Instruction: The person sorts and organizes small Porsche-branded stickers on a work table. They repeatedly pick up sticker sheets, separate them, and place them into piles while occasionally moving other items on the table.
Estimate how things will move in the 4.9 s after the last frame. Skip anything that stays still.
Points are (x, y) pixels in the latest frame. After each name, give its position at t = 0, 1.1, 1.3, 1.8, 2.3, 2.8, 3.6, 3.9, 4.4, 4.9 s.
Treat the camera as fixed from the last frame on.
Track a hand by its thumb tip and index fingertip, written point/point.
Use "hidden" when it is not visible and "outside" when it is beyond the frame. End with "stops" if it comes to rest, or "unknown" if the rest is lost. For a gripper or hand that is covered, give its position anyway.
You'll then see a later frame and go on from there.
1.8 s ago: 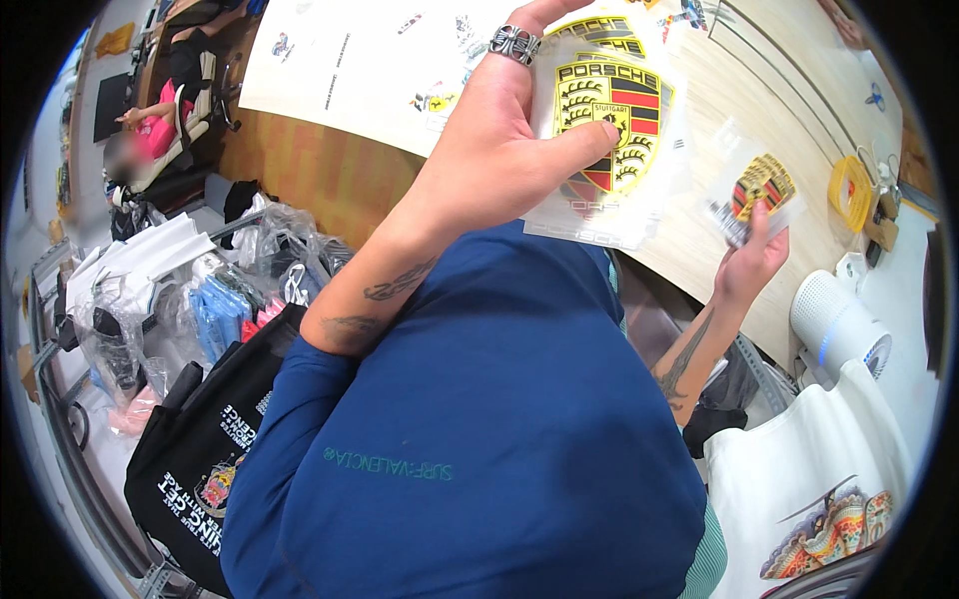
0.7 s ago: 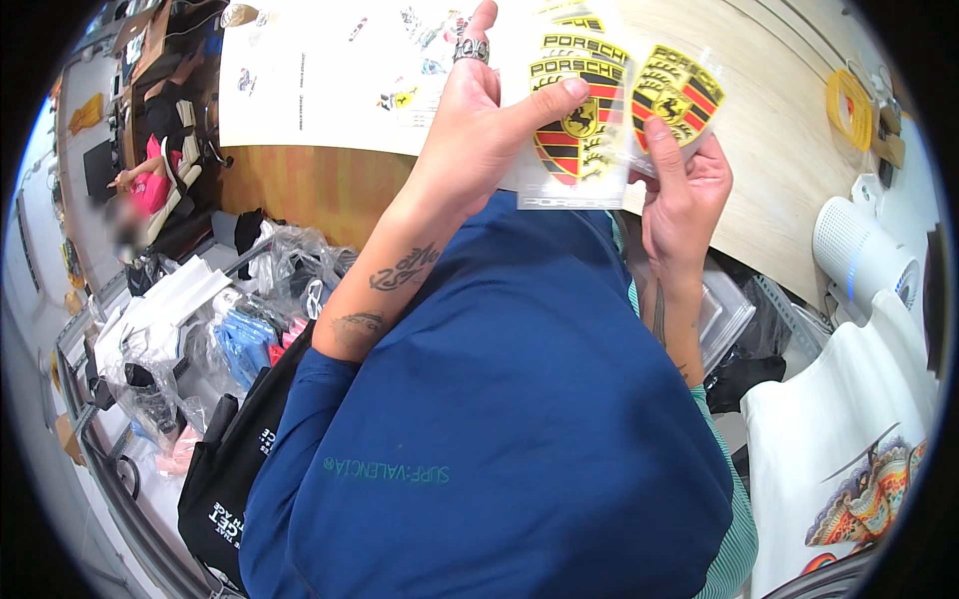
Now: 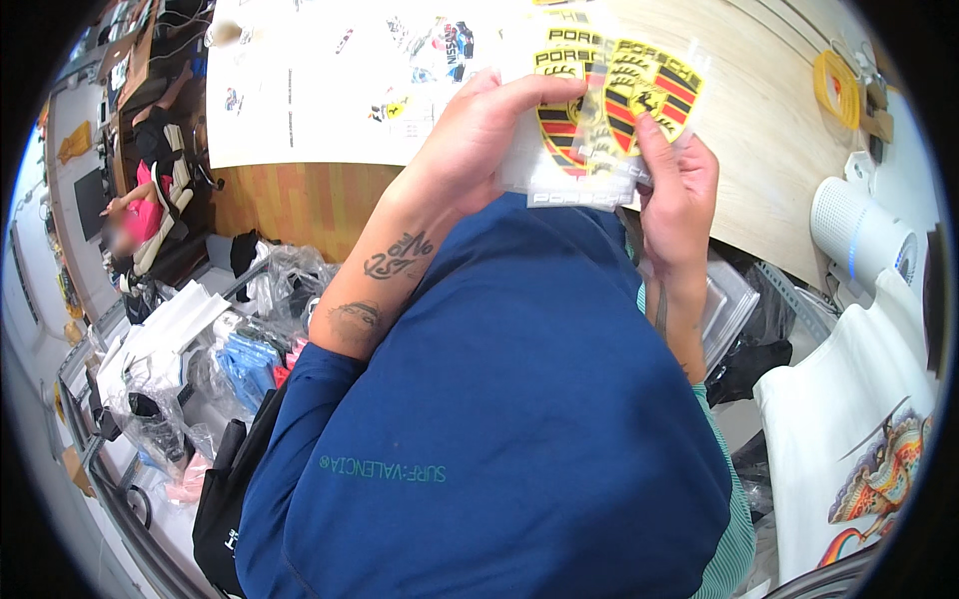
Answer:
stack of Porsche crest stickers: (577, 108) (569, 76) (558, 69) (554, 64) (553, 62) (534, 70) (534, 83) (541, 74) (536, 81) (484, 81)
smaller bunch of Porsche crest stickers: (652, 99) (684, 102) (670, 88) (681, 98) (677, 143) (695, 111) (703, 112) (673, 85) (660, 94) (730, 161)
left hand: (570, 78)/(596, 80) (578, 97)/(601, 73) (590, 116)/(599, 72) (596, 112)/(588, 63) (587, 99)/(577, 59) (571, 87)/(576, 59) (576, 114)/(573, 70) (591, 117)/(587, 60) (589, 113)/(588, 68) (493, 79)/(504, 58)
right hand: (649, 114)/(626, 101) (655, 121)/(653, 101) (649, 121)/(645, 99) (649, 117)/(644, 95) (643, 135)/(660, 113) (635, 120)/(650, 97) (662, 122)/(671, 91) (654, 127)/(649, 77) (645, 134)/(636, 86) (725, 171)/(729, 167)

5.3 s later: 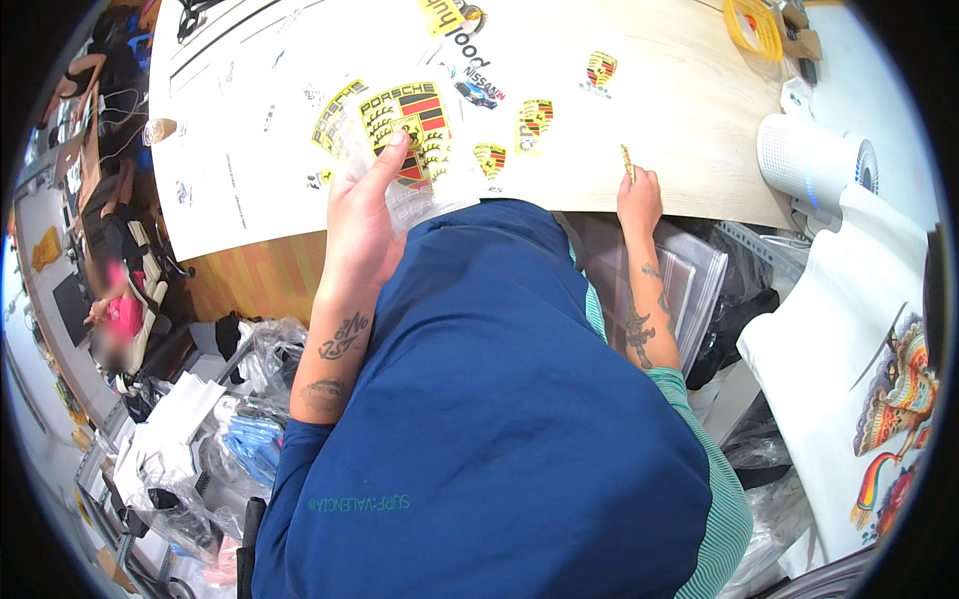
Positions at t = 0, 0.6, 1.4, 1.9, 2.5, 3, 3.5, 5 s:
stack of Porsche crest stickers: (397, 135) (415, 124) (380, 90) (481, 94) (448, 91) (454, 127) (455, 131) (427, 139)
smaller bunch of Porsche crest stickers: (628, 163) (646, 139) (475, 229) (447, 268) (462, 247) (582, 135) (590, 134) (574, 181)
left hand: (399, 136)/(410, 118) (416, 120)/(439, 102) (364, 83)/(421, 39) (464, 106)/(499, 81) (419, 96)/(465, 68) (481, 144)/(485, 108) (455, 143)/(484, 108) (492, 176)/(471, 117)
right hand: (630, 175)/(633, 170) (639, 156)/(624, 146) (481, 250)/(469, 256) (461, 276)/(453, 280) (458, 265)/(451, 256) (562, 153)/(567, 120) (573, 148)/(564, 133) (560, 217)/(574, 154)

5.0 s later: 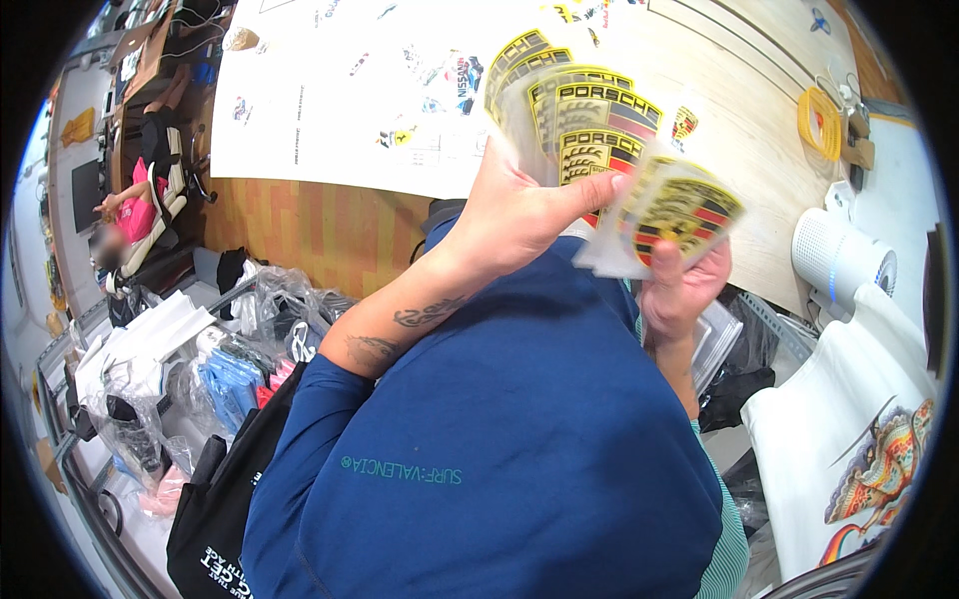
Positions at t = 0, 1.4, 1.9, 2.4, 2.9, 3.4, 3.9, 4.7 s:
stack of Porsche crest stickers: (577, 132) (575, 129) (571, 128) (595, 141) (580, 138) (566, 113) (566, 133) (549, 143)
smaller bunch of Porsche crest stickers: (674, 214) (693, 189) (672, 187) (703, 172) (711, 155) (648, 201) (677, 181) (717, 121)
left hand: (627, 184)/(617, 129) (595, 159)/(601, 122) (611, 162)/(610, 123) (603, 144)/(606, 115) (598, 136)/(599, 108) (608, 148)/(593, 99) (564, 108)/(571, 89) (561, 143)/(563, 98)
right hand: (658, 240)/(677, 192) (680, 200)/(688, 167) (671, 190)/(667, 161) (709, 179)/(691, 154) (718, 178)/(709, 146) (660, 222)/(654, 178) (684, 189)/(659, 159) (724, 137)/(707, 103)

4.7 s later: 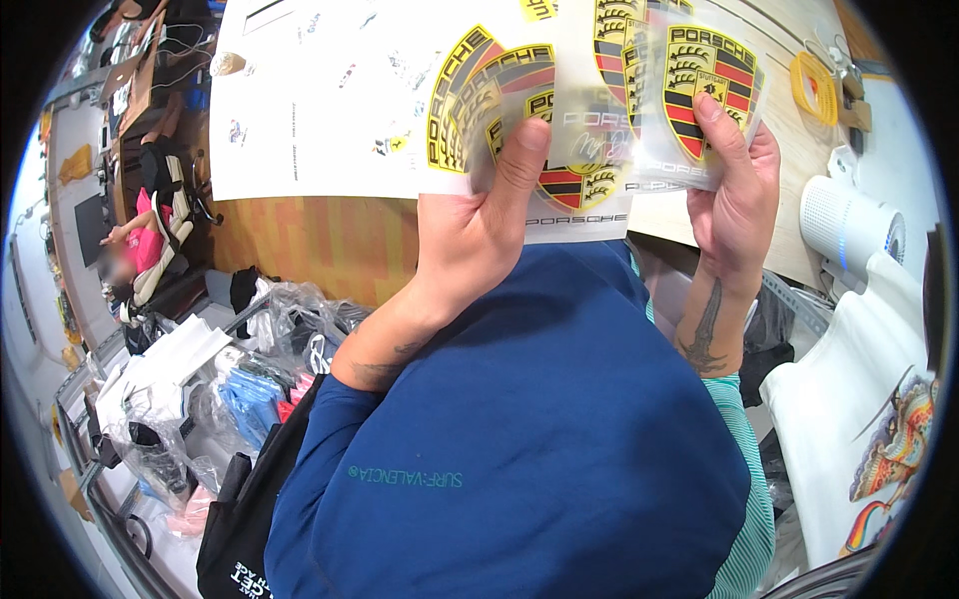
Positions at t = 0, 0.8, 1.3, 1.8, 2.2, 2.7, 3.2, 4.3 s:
stack of Porsche crest stickers: (532, 135) (563, 140) (560, 134) (570, 138) (551, 127) (541, 118) (569, 128) (566, 145)
smaller bunch of Porsche crest stickers: (704, 93) (748, 124) (737, 108) (704, 147) (671, 144) (614, 159) (638, 205) (663, 171)
left hand: (543, 133)/(541, 87) (558, 129)/(554, 98) (544, 116)/(571, 99) (567, 120)/(578, 99) (564, 109)/(574, 95) (536, 113)/(565, 112) (560, 112)/(589, 119) (566, 127)/(568, 116)
right hand: (713, 109)/(692, 76) (763, 133)/(749, 98) (735, 124)/(732, 103) (703, 164)/(693, 132) (666, 154)/(657, 129) (628, 156)/(601, 128) (641, 149)/(590, 126) (676, 153)/(628, 125)

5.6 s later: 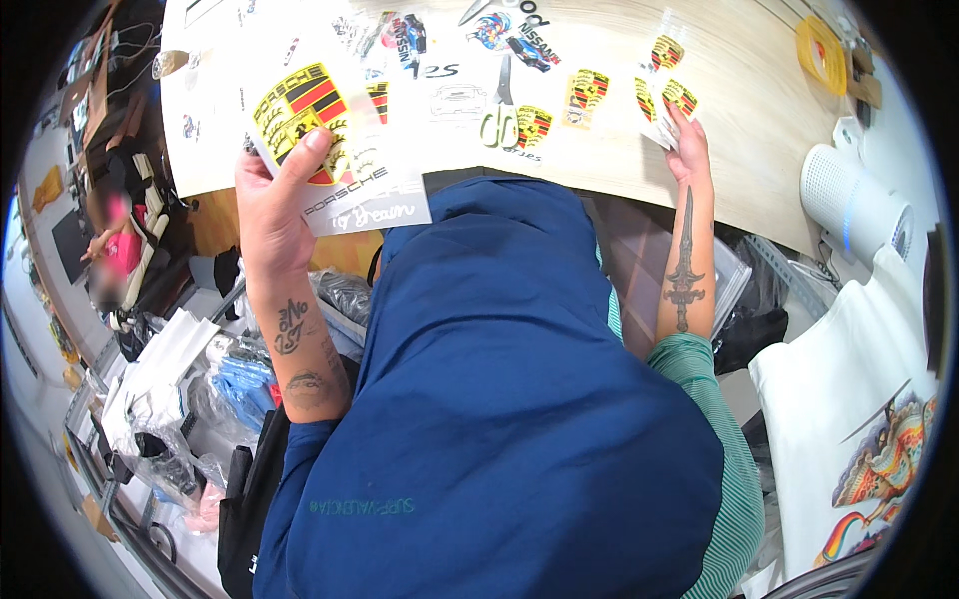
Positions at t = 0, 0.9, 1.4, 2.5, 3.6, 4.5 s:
stack of Porsche crest stickers: (322, 147) (318, 133) (374, 142) (509, 138) (690, 143) (494, 96)
smaller bunch of Porsche crest stickers: (664, 105) (638, 129) (574, 125) hidden hidden hidden
left hand: (316, 136)/(312, 103) (311, 127)/(307, 102) (380, 140)/(375, 111) (488, 91)/(466, 51) (529, 129)/(529, 112) (452, 41)/(486, 41)
right hand: (671, 104)/(667, 98) (650, 128)/(646, 120) (572, 133)/(577, 130) (530, 147)/(513, 91) (689, 163)/(699, 157) (518, 141)/(525, 100)

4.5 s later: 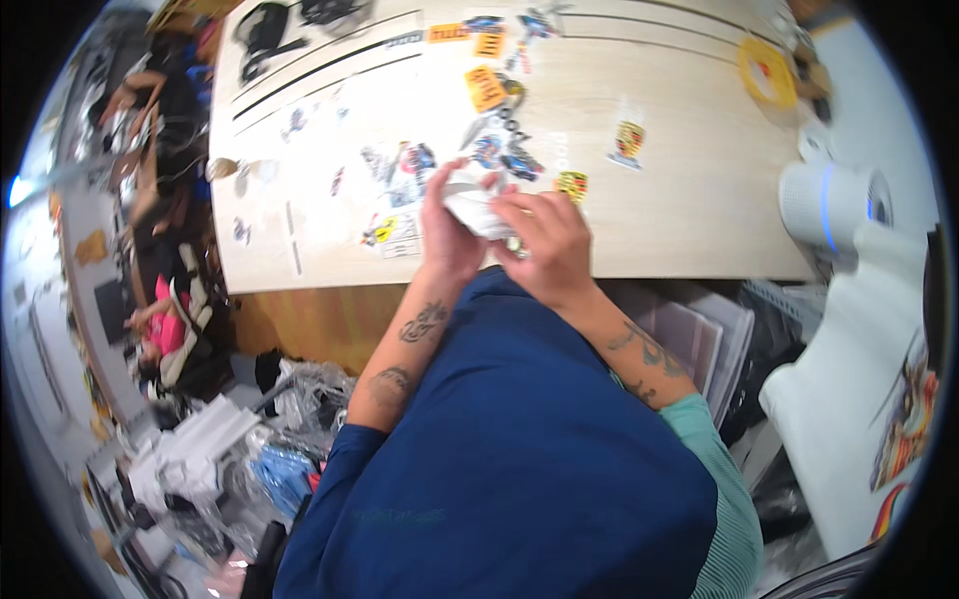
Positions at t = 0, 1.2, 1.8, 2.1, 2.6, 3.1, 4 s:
stack of Porsche crest stickers: (479, 207) (425, 238) (406, 227) (412, 208) (418, 193) (430, 219) (533, 170)
left hand: (444, 168)/(471, 163) (453, 165)/(482, 168) (442, 161)/(450, 154) (433, 165)/(440, 146) (488, 204)/(477, 165) (471, 198)/(471, 160) (473, 515)/(469, 505)
right hand: (501, 238)/(498, 206) (507, 231)/(496, 198) (501, 235)/(491, 207) (505, 217)/(508, 195) (525, 232)/(518, 215) (509, 225)/(500, 219) (563, 198)/(601, 187)

